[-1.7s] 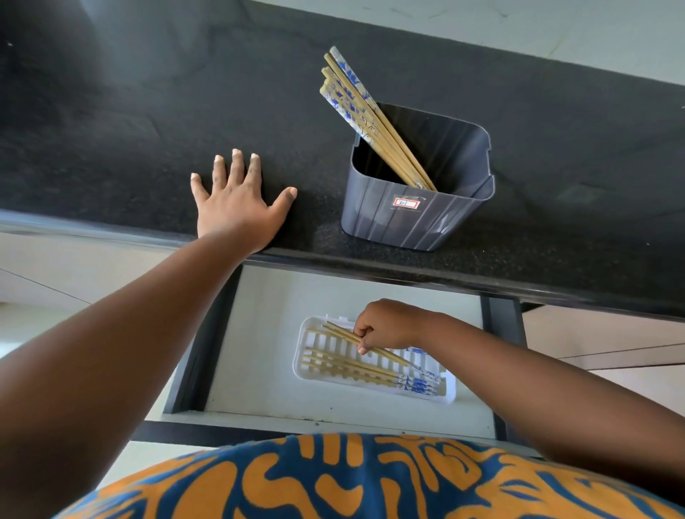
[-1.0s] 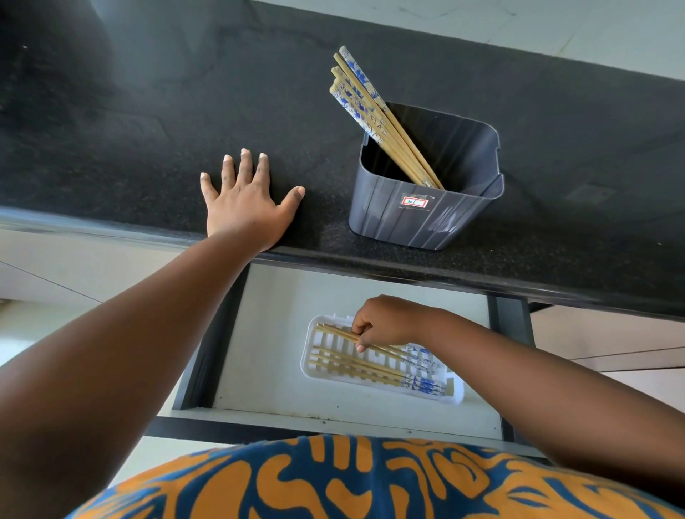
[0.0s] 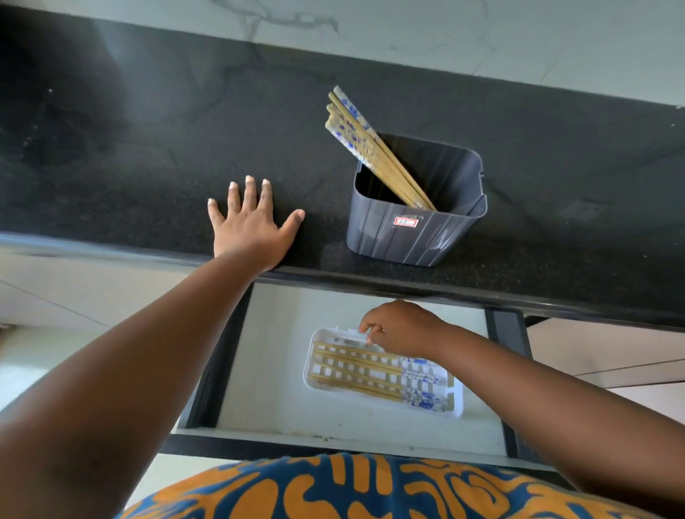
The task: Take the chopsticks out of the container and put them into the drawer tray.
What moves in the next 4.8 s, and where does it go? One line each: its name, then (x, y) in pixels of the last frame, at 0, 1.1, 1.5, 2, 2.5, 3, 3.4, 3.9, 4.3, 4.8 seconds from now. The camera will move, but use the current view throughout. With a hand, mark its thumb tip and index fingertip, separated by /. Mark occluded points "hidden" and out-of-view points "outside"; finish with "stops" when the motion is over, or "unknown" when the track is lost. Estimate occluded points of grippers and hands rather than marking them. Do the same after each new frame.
pair of blue-patterned wooden chopsticks: hidden hidden (446, 75) (464, 17) outside outside (416, 7) (438, 4) (447, 40) (381, 358)
left hand: (299, 210)/(262, 181) (297, 211)/(265, 178) (301, 199)/(264, 171) (471, 1)/(485, 6) outside outside outside outside outside/(459, 5) (303, 214)/(277, 185)
right hand: (371, 334)/(359, 331) (358, 134)/(367, 140) outside/(467, 9) outside outside (413, 95)/(377, 75) (417, 120)/(378, 99) (426, 64)/(430, 55) (426, 138)/(427, 117) (423, 368)/(425, 382)

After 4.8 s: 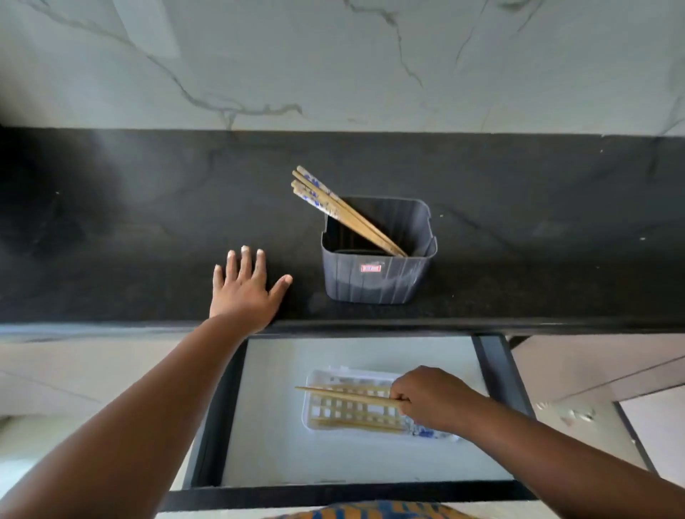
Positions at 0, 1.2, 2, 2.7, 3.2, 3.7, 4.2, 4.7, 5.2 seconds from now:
pair of blue-patterned wooden chopsticks: hidden hidden hidden hidden (409, 112) (369, 121) (312, 118) (329, 145) (350, 150)
left hand: (285, 272)/(260, 249) (288, 274)/(262, 247) (289, 277)/(263, 248) (288, 276)/(263, 246) (276, 153)/(247, 130) (377, 127)/(383, 128) (324, 100)/(353, 96) (336, 108)/(364, 115) (365, 122)/(387, 120)
right hand: (414, 403)/(416, 416) (411, 401)/(406, 403) (342, 230)/(339, 228) (326, 193)/(331, 204) outside/(439, 3) outside (319, 170)/(297, 169) (343, 197)/(320, 192) (367, 213)/(343, 207)

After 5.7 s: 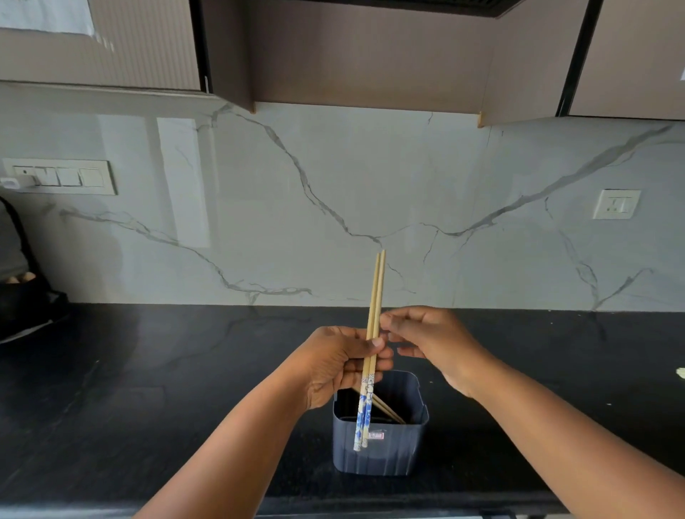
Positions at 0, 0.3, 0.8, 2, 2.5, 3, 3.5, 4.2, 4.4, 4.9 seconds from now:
pair of blue-patterned wooden chopsticks: (371, 350) (370, 357) outside outside hidden hidden hidden hidden hidden hidden
pair of blue-patterned wooden chopsticks: hidden hidden hidden hidden hidden hidden hidden hidden (360, 383) (352, 327)
left hand: (382, 346)/(388, 346) (378, 365)/(379, 367) (294, 429)/(271, 405) (293, 452)/(268, 423) (293, 451)/(268, 424) (292, 454)/(268, 424) (290, 456)/(268, 425) (292, 453)/(268, 422) (294, 453)/(269, 422) (342, 314)/(337, 294)
right hand: (380, 320)/(376, 321) (367, 343)/(364, 344) outside outside outside outside (343, 381)/(347, 374) (327, 357)/(336, 366) (336, 355)/(345, 368) (366, 261)/(362, 269)

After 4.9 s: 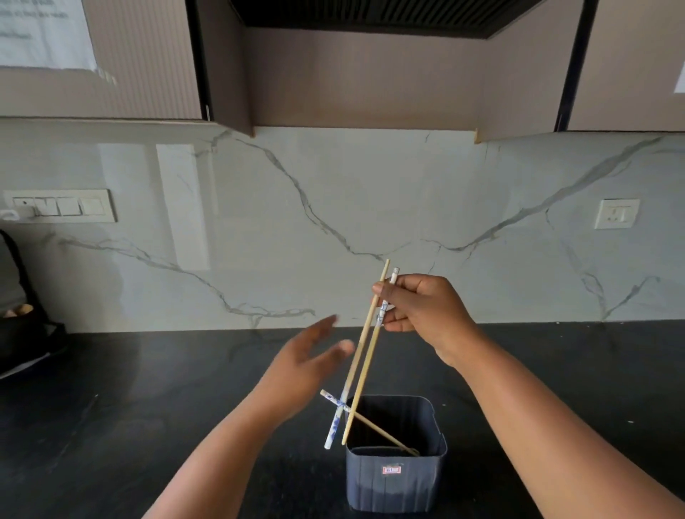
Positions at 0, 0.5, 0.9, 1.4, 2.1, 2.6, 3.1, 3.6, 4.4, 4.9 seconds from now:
pair of blue-patterned wooden chopsticks: (364, 355) (344, 359) (352, 356) (358, 371) (369, 381) (377, 391) (395, 399) (399, 448) outside outside
left hand: (353, 342)/(345, 320) (344, 329)/(355, 331) (349, 323)/(363, 325) (353, 330)/(366, 330) (363, 342)/(377, 342) (370, 351)/(382, 351) (386, 359)/(394, 360) (377, 398)/(383, 413) (309, 483)/(280, 453) (308, 483)/(280, 453)
right hand: (375, 285)/(371, 294) (386, 279)/(380, 262) (371, 406)/(352, 398) (378, 457)/(357, 445) (389, 460)/(369, 452) (402, 472)/(377, 461) (402, 408)/(403, 400) (407, 489)/(403, 467) outside outside

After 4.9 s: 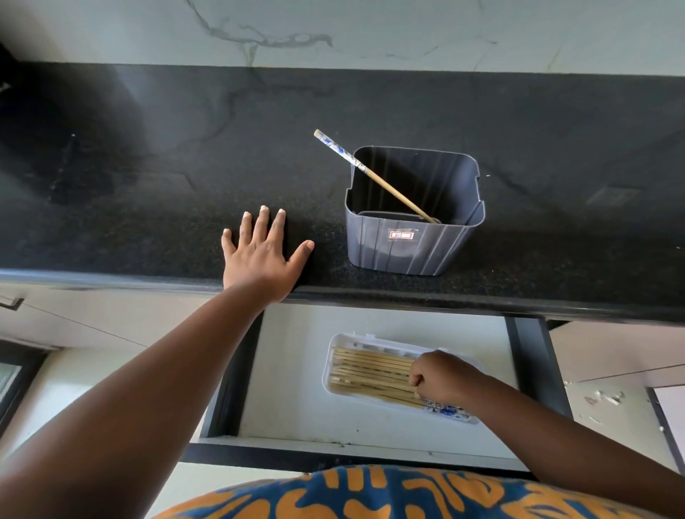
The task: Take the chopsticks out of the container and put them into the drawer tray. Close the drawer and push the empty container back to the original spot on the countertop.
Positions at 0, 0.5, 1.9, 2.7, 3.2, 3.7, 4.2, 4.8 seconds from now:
single blue-patterned wooden chopstick: (377, 178) (377, 178) (403, 130) (419, 129) (416, 376) (397, 380) hidden hidden
left hand: (308, 240)/(279, 209) (307, 241)/(279, 210) (299, 123)/(300, 165) (388, 133)/(365, 164) (315, 241)/(293, 219) (315, 239)/(286, 209) stops
right hand: (421, 391)/(415, 391) (431, 371)/(408, 368) (389, 145)/(373, 140) (408, 83)/(405, 60) (404, 369)/(409, 377) (397, 382)/(403, 391) (412, 382)/(399, 379) (397, 396)/(396, 385)

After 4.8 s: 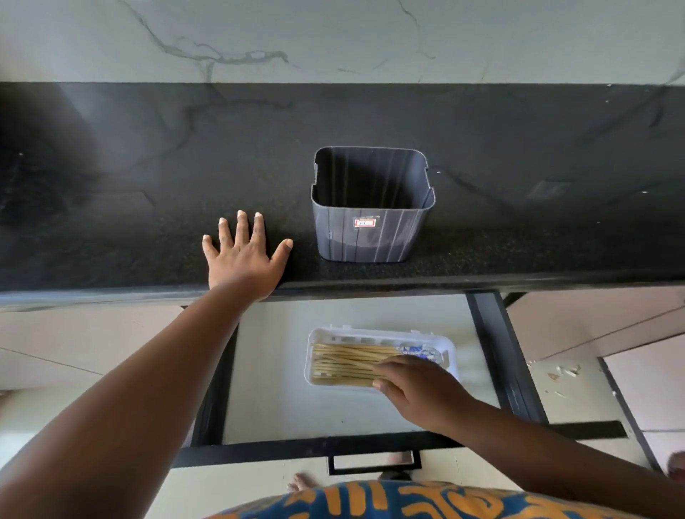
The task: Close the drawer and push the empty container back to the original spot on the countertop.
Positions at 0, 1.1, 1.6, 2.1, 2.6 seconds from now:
gray ribbed plastic container: (370, 205) (370, 205) (370, 205) (370, 205) (381, 184)
left hand: (286, 240)/(256, 214) (335, 443)/(304, 381) (295, 390)/(303, 324) (296, 325)/(303, 270) (335, 135)/(370, 150)
right hand: (376, 379)/(375, 370) (445, 447)/(430, 395) (411, 380)/(417, 323) (387, 323)/(380, 308) (434, 153)/(407, 172)

